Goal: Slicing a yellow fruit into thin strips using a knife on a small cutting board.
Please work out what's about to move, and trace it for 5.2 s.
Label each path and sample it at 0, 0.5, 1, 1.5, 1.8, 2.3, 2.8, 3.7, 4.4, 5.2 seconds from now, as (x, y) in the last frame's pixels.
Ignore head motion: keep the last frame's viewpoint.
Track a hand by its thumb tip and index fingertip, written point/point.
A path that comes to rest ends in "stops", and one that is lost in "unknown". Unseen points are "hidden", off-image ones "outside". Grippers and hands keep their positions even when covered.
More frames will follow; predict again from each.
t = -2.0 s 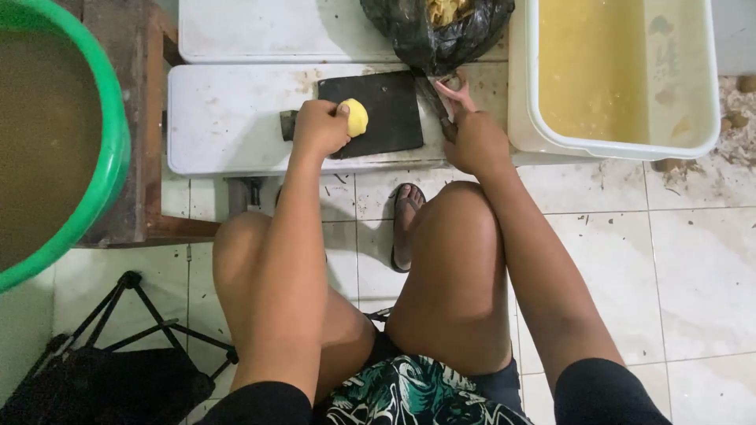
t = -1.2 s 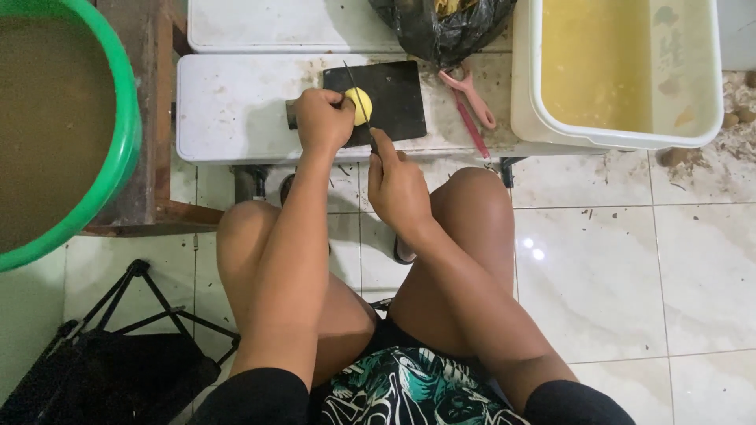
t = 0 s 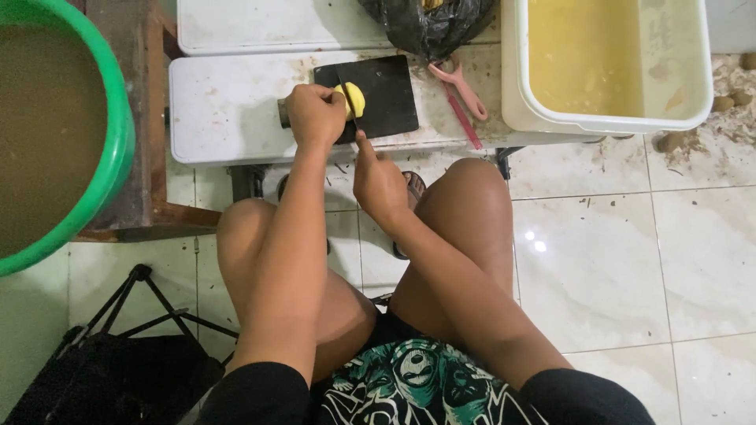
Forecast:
dark-handled kitchen knife: (353, 116) (382, 117) (386, 110) (370, 94) (150, 81) (78, 102) (82, 106) (210, 43) (440, 47) (394, 92)
peeled yellow fruit piece: (348, 100) (338, 99) (344, 98) (349, 108) (317, 118) (317, 118) (317, 118) (317, 118) (369, 84) (351, 77)
left hand: (332, 100)/(337, 98) (341, 106)/(330, 96) (338, 106)/(330, 89) (331, 107)/(306, 101) (119, 143)/(88, 107) (57, 121)/(54, 131) (35, 132)/(29, 124) (24, 95)/outside (364, 90)/(348, 73) (341, 87)/(348, 81)
right hand: (364, 166)/(362, 132) (390, 160)/(391, 131) (395, 153)/(406, 120) (383, 143)/(394, 114) (227, 119)/(208, 85) (102, 99)/(85, 93) (98, 90)/(93, 92) (274, 58)/(249, 33) (454, 80)/(450, 82) (410, 119)/(415, 112)

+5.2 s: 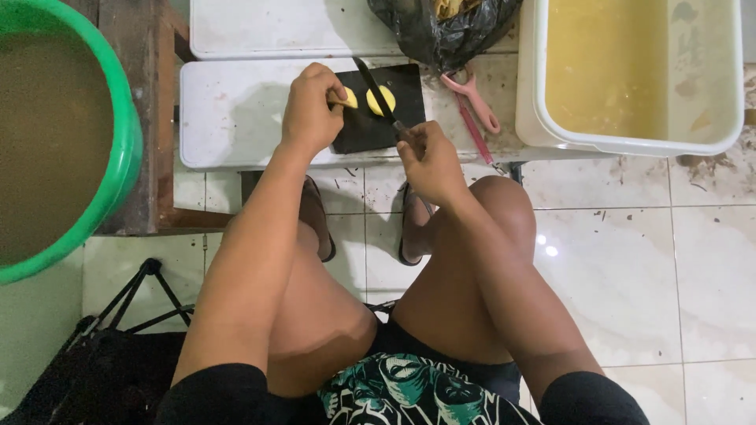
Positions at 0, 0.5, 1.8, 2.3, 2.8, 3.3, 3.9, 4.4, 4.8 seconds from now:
dark-handled kitchen knife: (389, 113) (382, 134) (372, 141) (370, 148) (365, 139) (367, 145) (372, 160) stops
peeled yellow fruit piece: (344, 98) (357, 121) (357, 118) (359, 118) (358, 117) (362, 124) (360, 124) (353, 119) (363, 114)
left hand: (335, 106)/(342, 101) (356, 144)/(343, 119) (348, 120)/(342, 116) (348, 121)/(342, 116) (346, 121)/(341, 114) (348, 127)/(347, 123) (357, 129)/(350, 121) (345, 123)/(337, 110) (386, 108)/(376, 90)
right hand: (404, 143)/(411, 134) (393, 168)/(404, 155) (386, 180)/(389, 161) (380, 182)/(382, 166) (374, 173)/(377, 161) (376, 179)/(378, 172) (380, 193)/(384, 182) (386, 189)/(385, 171) (380, 184)/(383, 166)

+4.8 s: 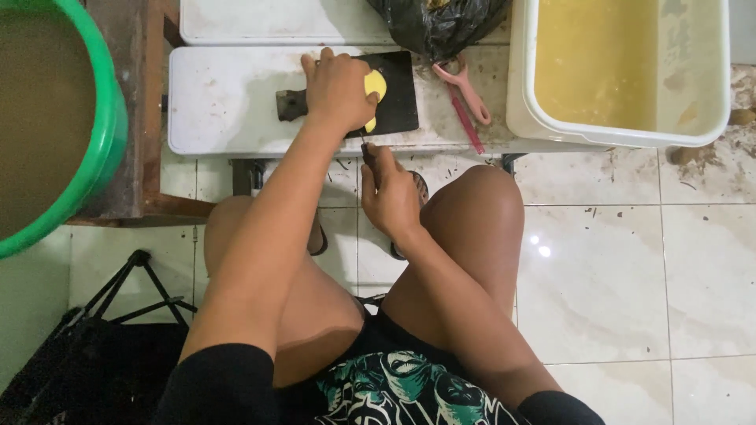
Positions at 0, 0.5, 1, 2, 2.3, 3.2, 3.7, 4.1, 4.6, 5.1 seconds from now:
dark-handled kitchen knife: (363, 139) (353, 154) (376, 124) (358, 136) (356, 135) (351, 126) (362, 152) (358, 136) (370, 142) (363, 142)
peeled yellow fruit piece: (354, 99) (367, 91) (381, 83) stops
peeled yellow fruit piece: (374, 85) (380, 69) (336, 93) (352, 105) (351, 104) (353, 104) (354, 102) (345, 96) (348, 102) (350, 103)
left hand: (376, 94)/(366, 76) (377, 83)/(369, 86) (333, 84)/(323, 72) (340, 102)/(343, 110) (339, 101)/(339, 118) (341, 101)/(343, 112) (339, 104)/(343, 110) (338, 99)/(341, 115) (340, 102)/(344, 116) (339, 102)/(336, 117)
right hand: (368, 169)/(371, 151) (361, 177)/(361, 161) (384, 162)/(385, 146) (360, 165)/(366, 146) (359, 166)/(363, 146) (356, 166)/(359, 146) (372, 197)/(377, 180) (365, 174)/(369, 158) (376, 182)/(382, 165) (368, 179)/(372, 159)

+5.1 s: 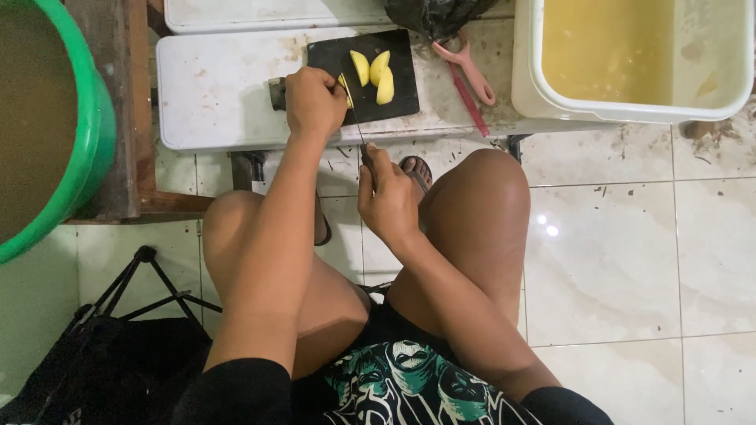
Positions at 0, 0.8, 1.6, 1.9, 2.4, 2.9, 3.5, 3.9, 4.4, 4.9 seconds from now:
left hand: (333, 89)/(330, 105) (331, 89)/(330, 104) (331, 90)/(339, 102) (332, 90)/(337, 105) (329, 91)/(325, 103) (332, 89)/(337, 105) (333, 90)/(341, 100) (329, 90)/(337, 107) (328, 90)/(320, 101) (330, 91)/(340, 93)
right hand: (366, 170)/(369, 148) (365, 164)/(367, 145) (371, 184)/(375, 166) (370, 178)/(372, 161) (364, 179)/(367, 160) (362, 174)/(366, 152) (368, 179)/(373, 163) (364, 177)/(369, 159) (359, 177)/(364, 154) (359, 169)/(363, 148)

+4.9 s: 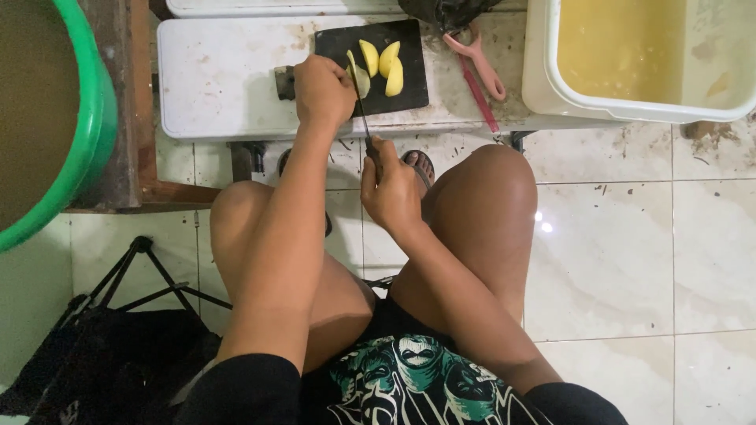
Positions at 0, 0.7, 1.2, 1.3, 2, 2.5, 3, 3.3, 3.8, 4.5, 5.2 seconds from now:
dark-handled kitchen knife: (364, 118) (376, 133) (383, 130) (383, 129) (363, 123) (359, 123) (358, 119) (356, 113) (374, 134) (382, 126) (358, 115)
left hand: (340, 81)/(349, 83) (334, 83)/(347, 93) (362, 91)/(377, 82) (363, 87)/(388, 76) (342, 78)/(345, 81) (342, 80)/(342, 78) (339, 81)/(343, 78) (339, 80)/(346, 83) (339, 80)/(346, 82) (378, 65)/(347, 54) (335, 86)/(340, 80)
right hand: (370, 162)/(374, 140) (383, 173)/(387, 157) (389, 169)/(390, 152) (389, 169)/(391, 151) (367, 166)/(373, 145) (364, 166)/(369, 142) (362, 158)/(367, 138) (361, 154)/(365, 134) (382, 178)/(387, 159) (388, 175)/(390, 151) (366, 155)/(369, 136)

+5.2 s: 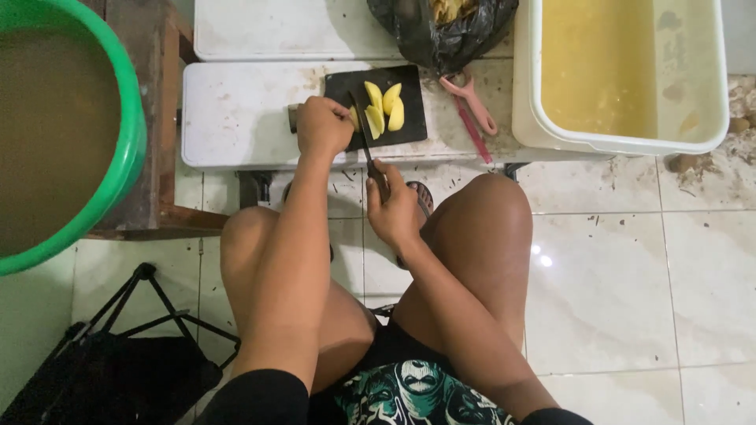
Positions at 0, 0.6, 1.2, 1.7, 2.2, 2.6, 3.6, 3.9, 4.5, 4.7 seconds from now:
dark-handled kitchen knife: (365, 145) (363, 144) (363, 147) (362, 147) (362, 147) (361, 143) (379, 156) (384, 151) (373, 150) (365, 144)
left hand: (343, 120)/(348, 115) (342, 118)/(343, 115) (343, 119)/(342, 114) (343, 115)/(340, 111) (342, 116)/(341, 113) (342, 117)/(343, 113) (340, 116)/(346, 117) (365, 107)/(349, 94) (337, 104)/(340, 104) (339, 116)/(343, 111)
right hand: (371, 181)/(374, 164) (370, 184)/(373, 165) (367, 184)/(369, 165) (367, 184)/(368, 167) (365, 184)/(368, 167) (364, 182)/(368, 165) (385, 195)/(389, 178) (390, 197)/(391, 178) (381, 190)/(383, 169) (372, 189)/(376, 168)

